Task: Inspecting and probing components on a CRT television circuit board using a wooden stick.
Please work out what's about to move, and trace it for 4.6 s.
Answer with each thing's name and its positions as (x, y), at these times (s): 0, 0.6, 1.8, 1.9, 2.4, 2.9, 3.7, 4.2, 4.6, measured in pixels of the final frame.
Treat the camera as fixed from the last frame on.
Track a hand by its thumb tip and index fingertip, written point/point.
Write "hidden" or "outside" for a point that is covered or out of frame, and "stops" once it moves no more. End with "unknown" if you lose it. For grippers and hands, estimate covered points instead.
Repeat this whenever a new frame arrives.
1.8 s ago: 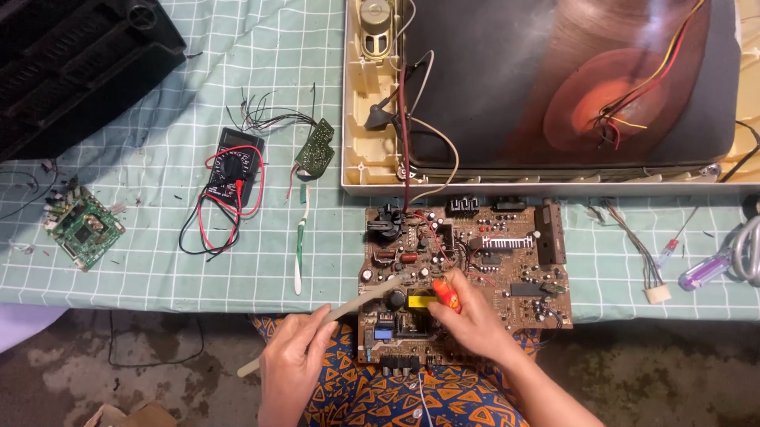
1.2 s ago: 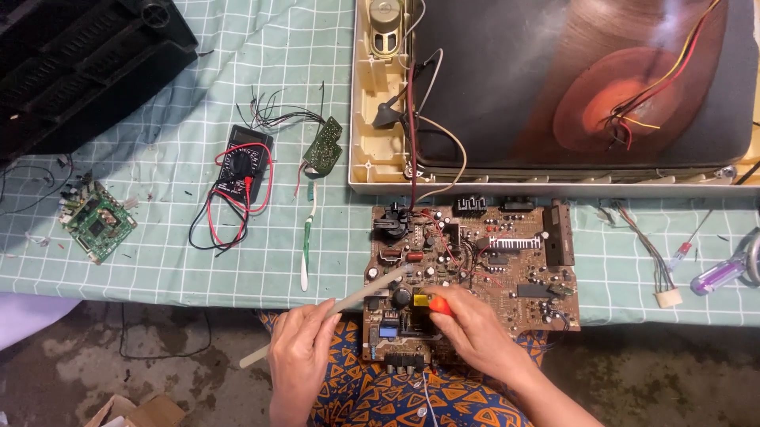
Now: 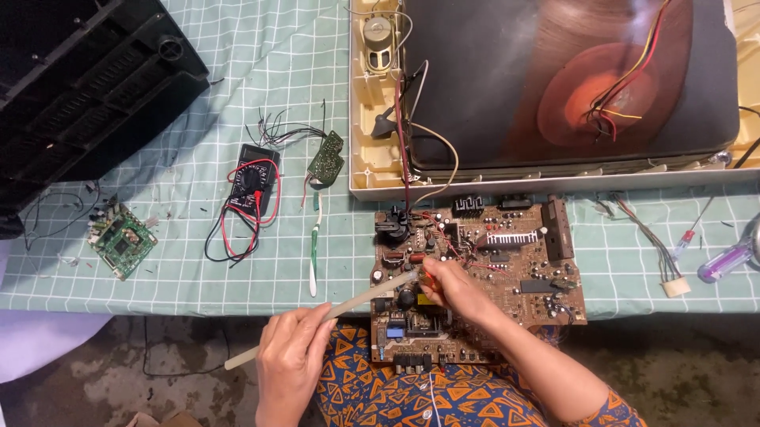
long pale stick: (322, 318) (323, 314) (322, 315) (322, 314) (321, 314) (325, 313) (340, 311) (323, 322) (324, 319)
orange lighter: (426, 279) (426, 274) (427, 271) (427, 270) (427, 272) (466, 281) (465, 274) hidden hidden
left hand: (330, 322)/(328, 304) (336, 319)/(330, 297) (335, 317)/(334, 297) (335, 316)/(333, 297) (334, 317)/(331, 296) (339, 313)/(338, 295) (351, 314)/(352, 295) (339, 321)/(339, 301) (339, 319)/(339, 299)
right hand: (425, 260)/(437, 296) (425, 261)/(432, 291) (427, 258)/(433, 288) (429, 258)/(433, 288) (432, 255)/(438, 292) (473, 262)/(465, 306) (471, 267)/(474, 296) (429, 259)/(439, 290) (430, 262)/(440, 288)

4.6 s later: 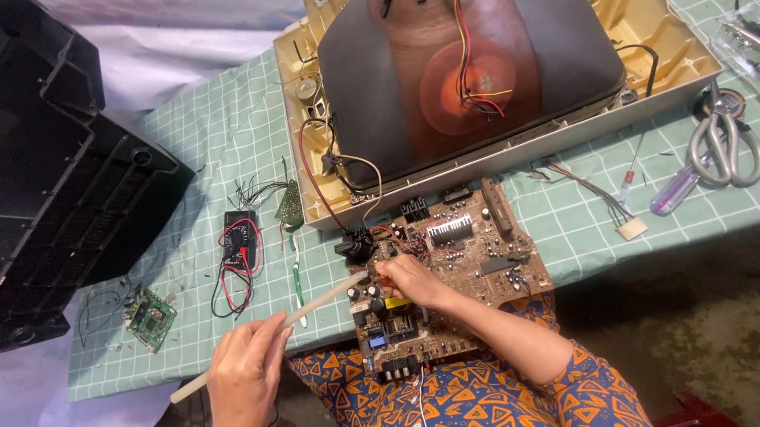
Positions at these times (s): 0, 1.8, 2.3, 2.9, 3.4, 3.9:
long pale stick: (272, 333) (292, 325) (322, 306) (363, 337) (399, 333) (454, 303)
left hand: (287, 331)/(281, 313) (307, 321)/(301, 304) (319, 325)/(322, 299) (370, 340)/(347, 297) (395, 329)/(364, 291) (387, 349)/(374, 328)
right hand: (379, 267)/(392, 288) outside (684, 172)/(689, 157) (399, 366)/(389, 351) (411, 368)/(408, 356) (474, 315)/(478, 305)

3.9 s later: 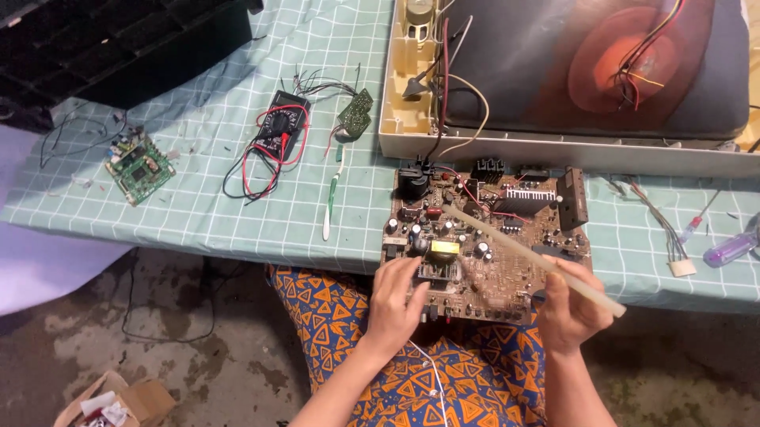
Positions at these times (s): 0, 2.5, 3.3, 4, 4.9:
left hand: (426, 283)/(420, 259) (405, 303)/(430, 333) (395, 267)/(392, 258) stops
right hand: (551, 275)/(562, 266) (556, 258)/(563, 254) (531, 254)/(535, 249) stops

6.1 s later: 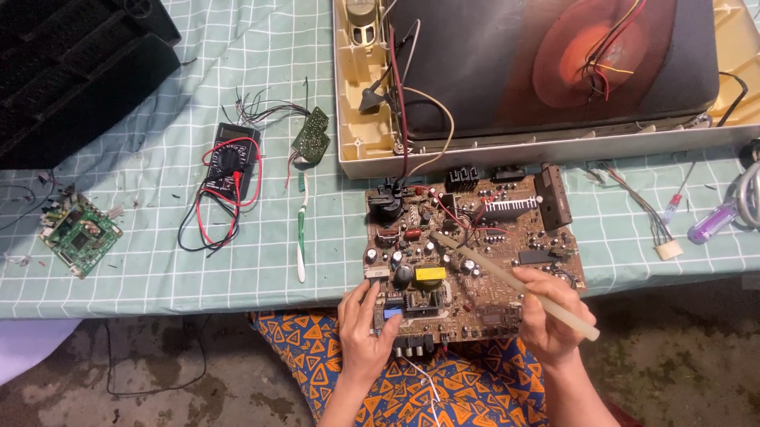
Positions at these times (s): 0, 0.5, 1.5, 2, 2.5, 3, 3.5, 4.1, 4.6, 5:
long pale stick: (514, 283) (519, 272) (511, 283) (506, 279) (519, 276) (501, 264) (505, 269) (508, 270) (518, 263) (508, 266)
left hand: (396, 316)/(377, 284) (401, 297)/(379, 270) stops
right hand: (529, 294)/(531, 284) (529, 277)/(533, 265) (481, 271)/(483, 267) (473, 270)/(474, 259) (484, 267)/(487, 256) (465, 259)/(472, 249) (470, 261)/(478, 255) (472, 257)/(479, 255) (477, 251)/(484, 247) (470, 253)/(478, 251)

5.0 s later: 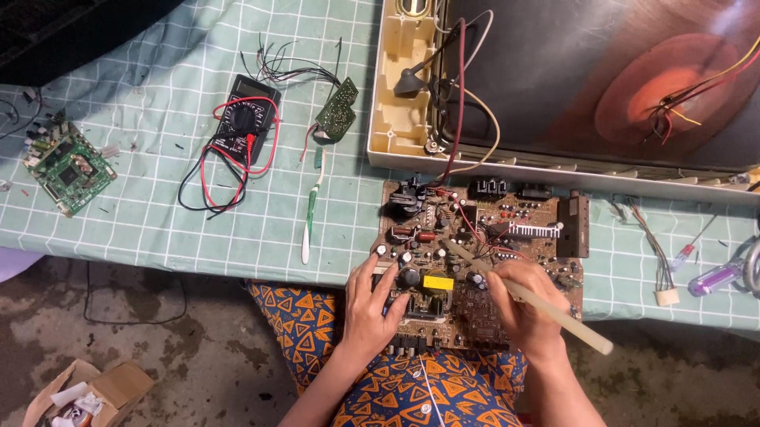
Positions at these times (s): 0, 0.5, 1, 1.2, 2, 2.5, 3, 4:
right hand: (490, 274)/(499, 274) (483, 275)/(493, 273) (481, 275)/(492, 271) (484, 272)/(493, 271) (495, 268)/(499, 267) (489, 267)/(495, 269) (484, 267)/(493, 273) (476, 275)/(484, 279)

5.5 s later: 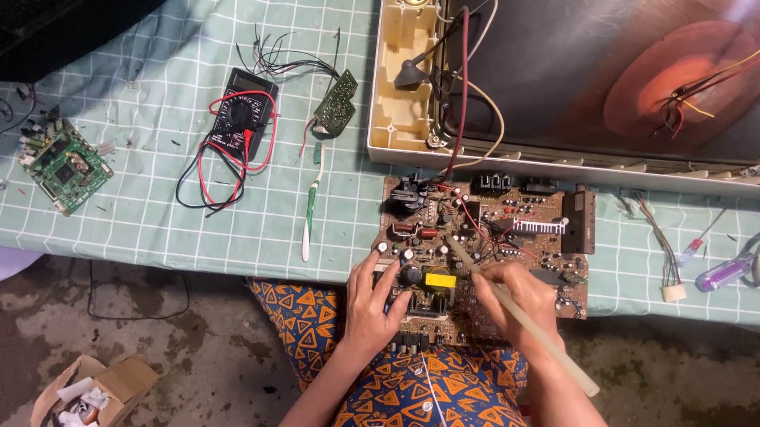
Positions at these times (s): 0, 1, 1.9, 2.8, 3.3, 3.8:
long pale stick: (521, 316) (523, 319) (512, 323) (529, 319) (549, 309) (560, 298)
right hand: (476, 277)/(486, 284) (481, 283)/(489, 286) (478, 287)/(482, 282) (491, 289)/(488, 282) (508, 291)/(509, 278) (513, 278)/(516, 274)

